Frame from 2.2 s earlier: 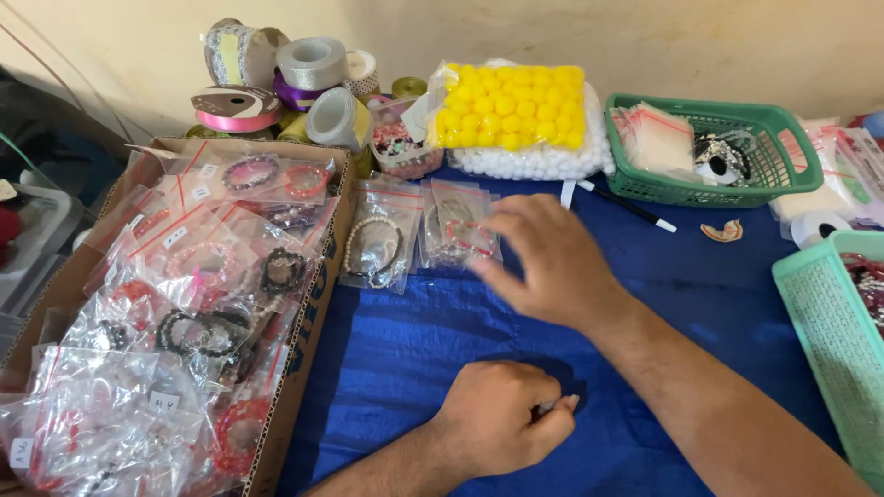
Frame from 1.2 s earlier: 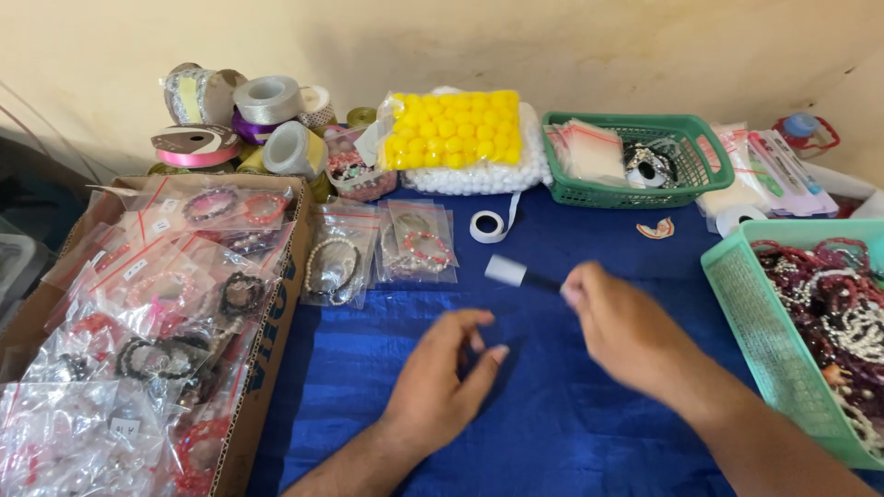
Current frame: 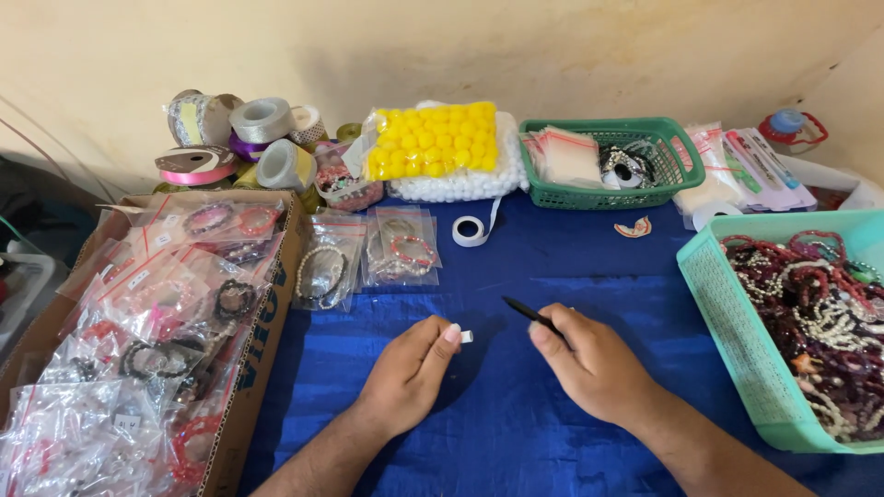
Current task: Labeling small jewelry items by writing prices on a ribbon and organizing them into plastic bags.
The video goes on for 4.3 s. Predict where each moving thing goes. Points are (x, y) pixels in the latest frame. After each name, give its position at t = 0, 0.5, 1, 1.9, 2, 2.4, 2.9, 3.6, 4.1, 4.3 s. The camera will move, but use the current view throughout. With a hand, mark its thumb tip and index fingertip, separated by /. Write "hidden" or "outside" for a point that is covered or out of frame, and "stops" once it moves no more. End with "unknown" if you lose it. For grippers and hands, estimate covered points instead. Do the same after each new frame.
black marker pen with white end: (550, 326) (541, 334) (624, 250) (620, 258) (610, 256) (565, 288) (545, 312) (584, 309) (590, 372) (582, 373)
small white pen cap: (464, 335) (485, 347) (537, 309) (620, 247) stops
roll of white label tape: (470, 231) (470, 231) (470, 231) (470, 229) (477, 238) (512, 324) (506, 349) (501, 351) stops
left hand: (453, 332)/(454, 346) (482, 358)/(482, 347) (481, 362)/(481, 345) (473, 242)/(474, 227) (477, 248)/(477, 241) (505, 340)/(506, 324) (495, 372)/(498, 349) stops
right hand: (533, 337)/(540, 330) (512, 357)/(510, 334) (606, 251)/(617, 245) (593, 272)/(590, 256) (585, 284)/(582, 266) (537, 341)/(526, 295) (534, 350)/(532, 341) (529, 387)/(561, 290) (540, 366)/(528, 356) (536, 366)/(526, 354)

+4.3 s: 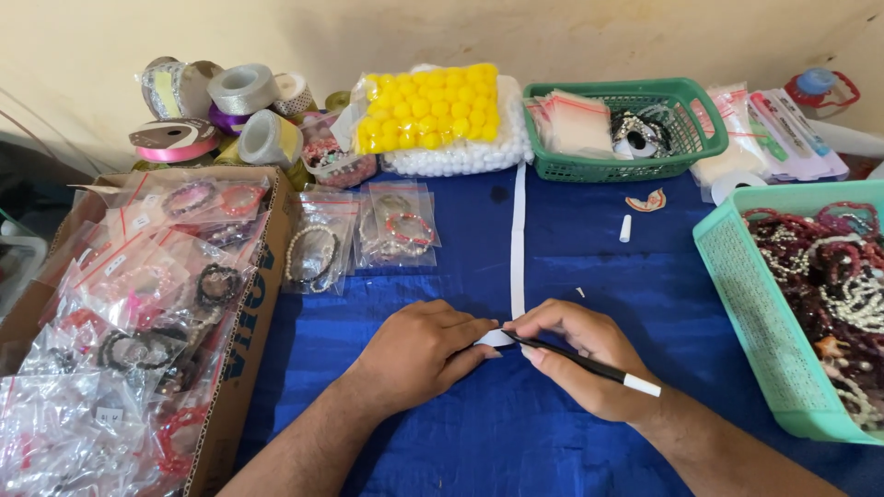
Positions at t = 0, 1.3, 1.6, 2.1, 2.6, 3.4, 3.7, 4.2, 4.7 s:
black marker pen with white end: (581, 362) (581, 364) (605, 351) (605, 280) (599, 272) stops
roll of white label tape: (493, 337) (494, 334) (496, 331) (497, 327) (500, 315) (493, 288) (486, 292) stops
clear bag with red bead bracelet: (406, 229) (406, 229) (406, 229) (406, 229) (406, 229) (406, 229) (406, 229) (416, 249) (479, 320)
small white price sticker: hidden hidden hidden hidden hidden (519, 304) (536, 290) (526, 301) (523, 322)
left hand: (491, 358)/(493, 328) (490, 356)/(492, 325) (489, 355)/(492, 324) (493, 350)/(490, 322) (497, 342)/(498, 313) (482, 318)/(486, 291) (470, 297)/(459, 259) (413, 265)/(404, 251) (465, 313)/(460, 289)
right hand: (534, 353)/(523, 340) (533, 355)/(532, 349) (553, 320)/(550, 302) (637, 284)/(596, 253) (505, 335)/(517, 308) (523, 316)/(531, 308) (533, 303)/(543, 291) (528, 314)/(536, 302) (542, 325)/(537, 325)

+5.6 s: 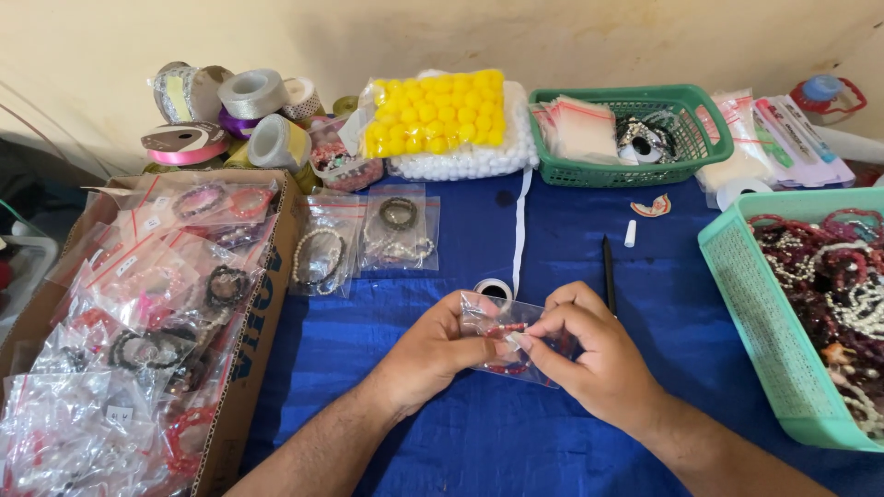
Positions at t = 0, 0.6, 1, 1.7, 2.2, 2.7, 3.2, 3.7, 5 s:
black marker pen with white end: (609, 280) (609, 280) (609, 280) (609, 280) (609, 280) (609, 280) (609, 280) (609, 280) (598, 327)
roll of white label tape: (493, 293) (493, 293) (493, 293) (493, 293) (493, 293) (489, 291) (504, 326) (506, 316) (507, 329)
clear bag with red bead bracelet: (512, 342) (513, 343) (502, 342) (191, 224) (219, 229) stops
small white price sticker: (514, 340) (516, 340) (510, 335) (338, 266) (225, 220) stops
left hand: (498, 344)/(495, 314) (499, 345)/(498, 312) (496, 335)/(488, 314) (211, 229)/(197, 214) (459, 233)/(459, 220) (483, 315)/(486, 294) (504, 361)/(500, 321) (486, 334)/(491, 307) (485, 348)/(494, 322)
right hand: (527, 348)/(537, 338) (535, 337)/(538, 292) (534, 332)/(534, 293) (537, 320)/(536, 297) (548, 304)/(552, 290) (524, 324)/(523, 294) (518, 342)/(515, 315) (529, 335)/(532, 305) (586, 315)/(550, 304)

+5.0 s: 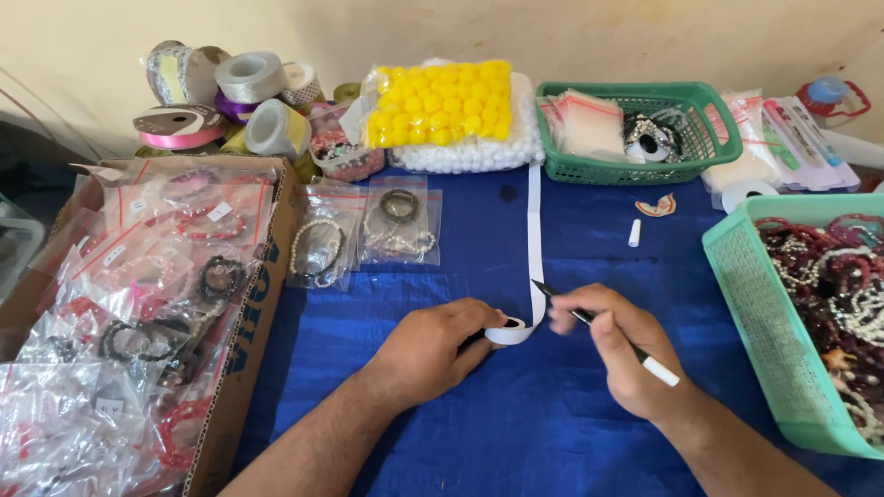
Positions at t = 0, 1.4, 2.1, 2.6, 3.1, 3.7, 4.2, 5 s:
black marker pen with white end: (605, 331) (600, 369) (596, 369) (589, 370) (588, 370) (584, 372) (593, 373) (636, 311)
right hand: (593, 319)/(556, 307) (556, 351)/(528, 322) (544, 350)/(539, 338) (539, 352)/(538, 340) (539, 352)/(538, 341) (534, 351)/(535, 341) (540, 347)/(543, 342) (645, 281)/(633, 244)

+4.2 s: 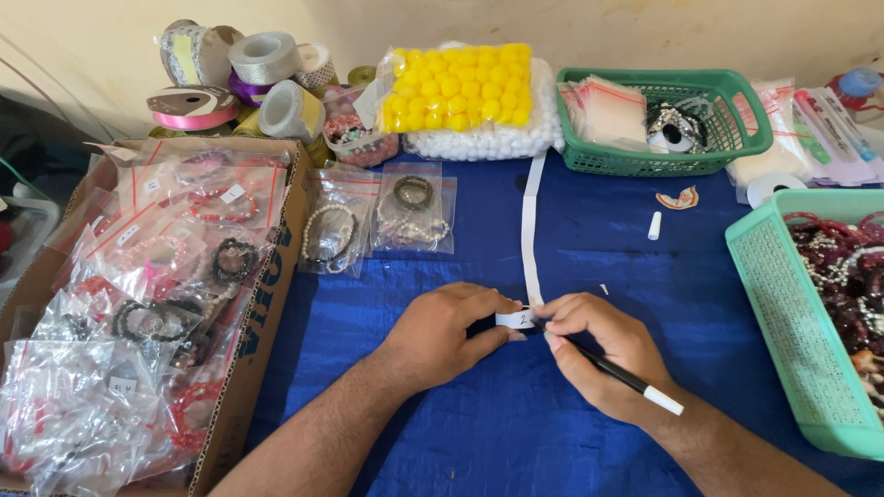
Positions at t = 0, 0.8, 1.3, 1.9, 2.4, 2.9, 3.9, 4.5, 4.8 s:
black marker pen with white end: (608, 367) (653, 306) (669, 294) stops
roll of white label tape: (512, 319) (515, 314) (524, 308) (521, 298) (520, 295) stops
clear bag with dark bead bracelet: (413, 192) (413, 192) (413, 192) (413, 192) (413, 192) (415, 190) (523, 330) (522, 336) (530, 335)
small white price sticker: hidden hidden hidden (534, 302) (549, 291) (551, 297) (539, 334) (534, 327) (536, 328)
left hand: (512, 340)/(513, 311) (513, 342)/(513, 305) (515, 335)/(524, 305) (517, 327)/(525, 293) (514, 334)/(521, 303) (424, 237)/(409, 194) (499, 314)/(506, 298) (518, 335)/(513, 295) (520, 340)/(516, 298)
right hand: (553, 339)/(556, 334) (663, 275)/(652, 237) (526, 331)/(546, 306) (537, 322)/(540, 307) (557, 304)/(560, 290) (550, 311)/(552, 294) (547, 335)/(547, 322) (542, 334)/(555, 289) (548, 328)/(552, 268)

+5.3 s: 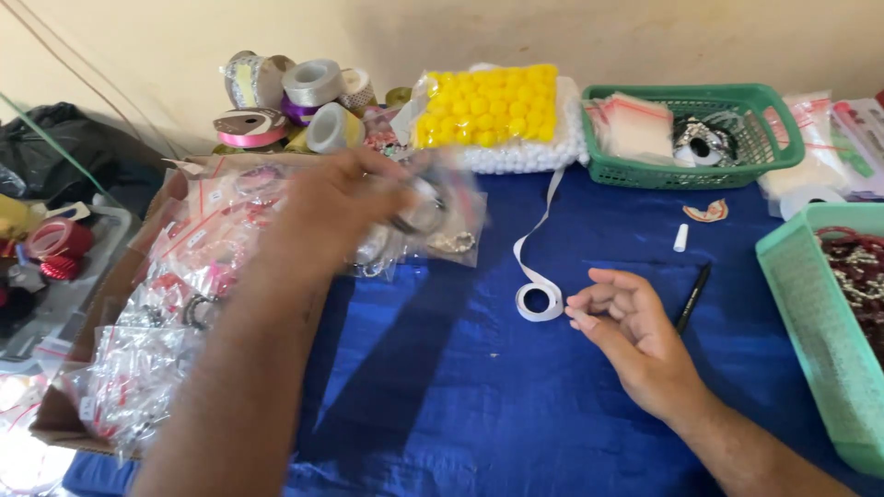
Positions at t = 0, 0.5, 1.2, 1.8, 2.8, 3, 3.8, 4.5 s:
black marker pen with white end: (692, 302) (692, 302) (692, 302) (692, 302) (620, 306) (618, 326) (615, 364) (610, 362)
roll of white label tape: (539, 301) (539, 301) (525, 307) (529, 316) (533, 323) (531, 322) (526, 327) (525, 326)
clear bag with dark bead bracelet: (421, 204) (253, 217) (262, 224) stops
left hand: (411, 199)/(399, 180) (245, 223)/(226, 204) (519, 326)/(517, 292) (522, 347)/(523, 320) stops
right hand: (588, 323)/(590, 276) (573, 324)/(573, 290) (547, 345)/(541, 307) (560, 331)/(566, 317) (645, 300)/(635, 273) (602, 331)/(613, 293) (573, 349)/(567, 340) (568, 345)/(564, 337)

